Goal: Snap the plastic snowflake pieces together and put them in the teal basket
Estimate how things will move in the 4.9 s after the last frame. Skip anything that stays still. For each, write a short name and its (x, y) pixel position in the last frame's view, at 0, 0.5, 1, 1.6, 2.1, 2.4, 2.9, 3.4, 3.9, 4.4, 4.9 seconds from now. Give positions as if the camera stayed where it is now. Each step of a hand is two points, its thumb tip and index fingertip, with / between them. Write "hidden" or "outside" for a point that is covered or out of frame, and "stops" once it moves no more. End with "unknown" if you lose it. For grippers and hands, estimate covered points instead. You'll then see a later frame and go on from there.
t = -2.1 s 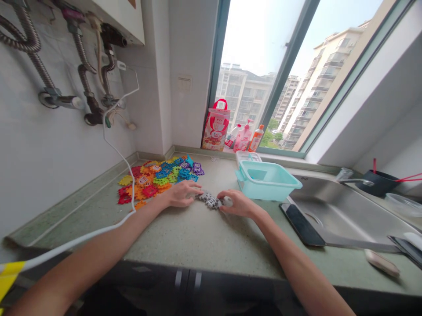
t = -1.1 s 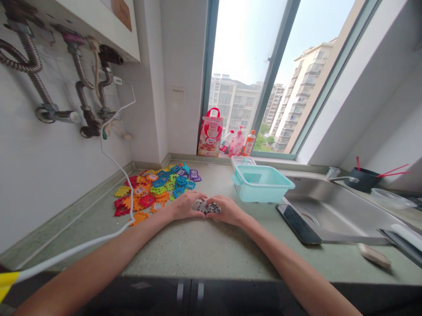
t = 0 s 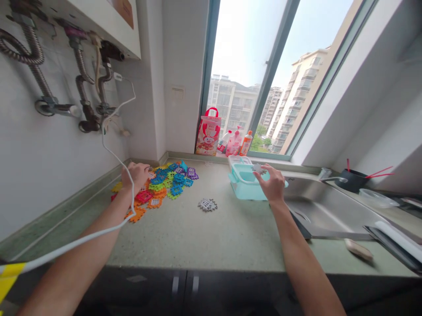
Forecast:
gray and white snowflake piece: (208, 205) (208, 205) (210, 204) (213, 203) (270, 167) hidden hidden hidden hidden hidden hidden
teal snowflake piece: (183, 165) (183, 165) (183, 165) (183, 165) (183, 165) (183, 165) hidden hidden hidden (201, 204) (204, 209)
left hand: (149, 168)/(150, 168) (195, 197)/(201, 198) (197, 203)/(205, 198) (194, 200)/(198, 197) (209, 199)/(208, 200) (215, 190)/(214, 190) (197, 174)/(188, 162) (195, 173)/(191, 167) (187, 170)/(190, 169) (203, 196)/(204, 196) (201, 216)/(203, 205)
right hand: (256, 172)/(261, 168) (214, 201)/(212, 192) (208, 209)/(206, 202) (212, 211)/(210, 204) (262, 169)/(268, 165) (255, 173)/(258, 174) (251, 173)/(251, 176) (244, 175)/(244, 177) (243, 176)/(241, 171) (217, 197)/(212, 188) (208, 220)/(205, 205)

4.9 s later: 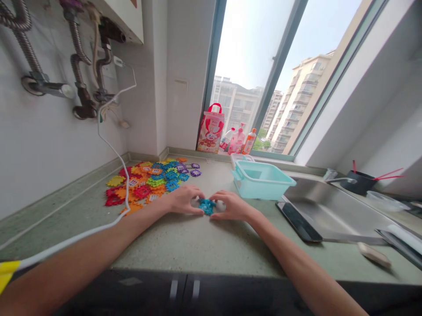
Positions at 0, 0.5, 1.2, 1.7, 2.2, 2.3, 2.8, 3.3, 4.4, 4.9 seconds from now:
left hand: (203, 214)/(205, 203) (209, 207)/(207, 191) (206, 206)/(204, 197) (206, 206)/(204, 198) (205, 206)/(205, 199) (205, 208)/(206, 198) (206, 211)/(207, 198) (205, 207)/(206, 198) (202, 199)/(197, 197) (199, 204)/(197, 201)
right hand: (210, 218)/(207, 202) (208, 203)/(208, 198) (209, 208)/(209, 198) stops

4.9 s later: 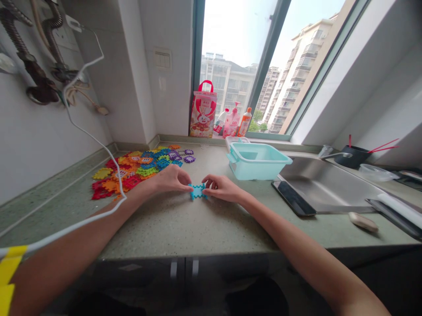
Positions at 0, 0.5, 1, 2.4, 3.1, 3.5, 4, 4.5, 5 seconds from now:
teal snowflake piece: (198, 190) (199, 191) (201, 190) (201, 188) (200, 187) (201, 187) (200, 183) (203, 185) (249, 147)
left hand: (192, 190)/(190, 187) (195, 190)/(194, 188) (198, 189)/(197, 186) (200, 196)/(202, 183) (201, 197)/(204, 184) (200, 196)/(203, 183) (197, 191)/(199, 178) (201, 198)/(203, 180) (198, 182)/(195, 173)
right hand: (202, 192)/(202, 186) (203, 192)/(203, 186) (204, 191)/(204, 186) (205, 188)/(202, 184) (206, 189)/(201, 184) (206, 190)/(202, 183) (209, 184)/(206, 177) (203, 193)/(201, 177) (244, 152)/(252, 144)

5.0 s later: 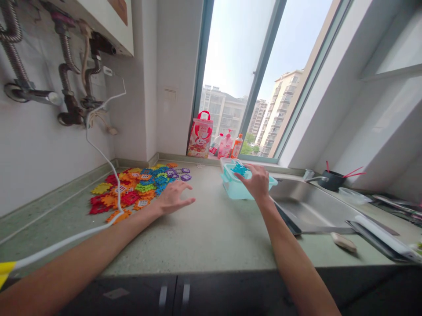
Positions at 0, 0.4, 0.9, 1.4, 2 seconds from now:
bunch of blue and green snowflake pieces: (162, 183) (162, 183) (163, 188) (179, 192) (189, 201)
left hand: (194, 200)/(192, 191) (195, 208)/(193, 197) (165, 181)/(163, 181) (182, 194)/(180, 193) (185, 196)/(189, 188)
right hand: (235, 173)/(242, 167) (230, 176)/(228, 170) (207, 201)/(204, 195) (208, 202)/(206, 197) (199, 208)/(196, 192)

